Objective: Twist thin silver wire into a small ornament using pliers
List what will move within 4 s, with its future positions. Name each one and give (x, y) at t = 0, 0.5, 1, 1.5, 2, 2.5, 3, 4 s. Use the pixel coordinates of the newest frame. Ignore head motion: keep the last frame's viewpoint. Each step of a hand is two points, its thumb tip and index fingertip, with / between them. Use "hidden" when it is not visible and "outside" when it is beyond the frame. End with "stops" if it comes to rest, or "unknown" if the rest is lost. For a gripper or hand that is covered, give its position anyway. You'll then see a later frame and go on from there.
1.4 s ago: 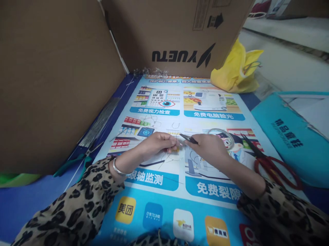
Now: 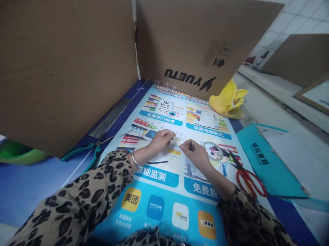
small black pliers: (191, 147) (190, 154) (194, 147) (192, 148) stops
thin silver wire piece: (176, 139) (177, 141) (181, 142) (182, 145) stops
left hand: (174, 135)/(174, 138) (175, 137)/(175, 141) (178, 141)/(178, 145) (180, 144)/(178, 149) stops
right hand: (181, 146)/(183, 149) (181, 154)/(181, 150) (192, 149)/(195, 148) (193, 150)/(194, 145) (197, 148)/(196, 146) (196, 149)/(196, 149) (195, 149)/(196, 149) (192, 151)/(195, 150)

